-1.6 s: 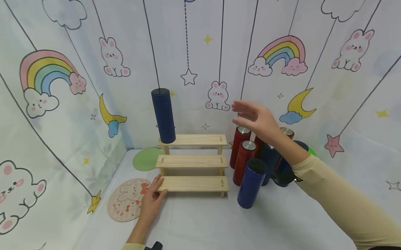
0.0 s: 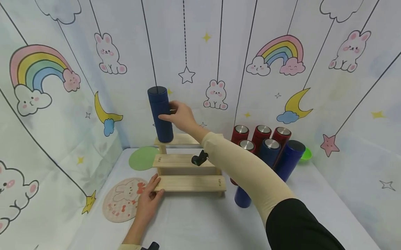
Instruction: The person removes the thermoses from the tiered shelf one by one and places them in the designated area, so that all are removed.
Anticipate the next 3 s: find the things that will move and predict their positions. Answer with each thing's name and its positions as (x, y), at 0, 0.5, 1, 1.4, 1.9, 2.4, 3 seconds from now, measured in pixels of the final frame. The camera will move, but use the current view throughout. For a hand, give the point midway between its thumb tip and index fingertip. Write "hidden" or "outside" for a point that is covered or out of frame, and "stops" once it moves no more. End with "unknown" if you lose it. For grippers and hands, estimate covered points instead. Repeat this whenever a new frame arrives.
matte navy blue thermos: (161, 115) (148, 132) (135, 149) (164, 151) (221, 141) (264, 132) (299, 142)

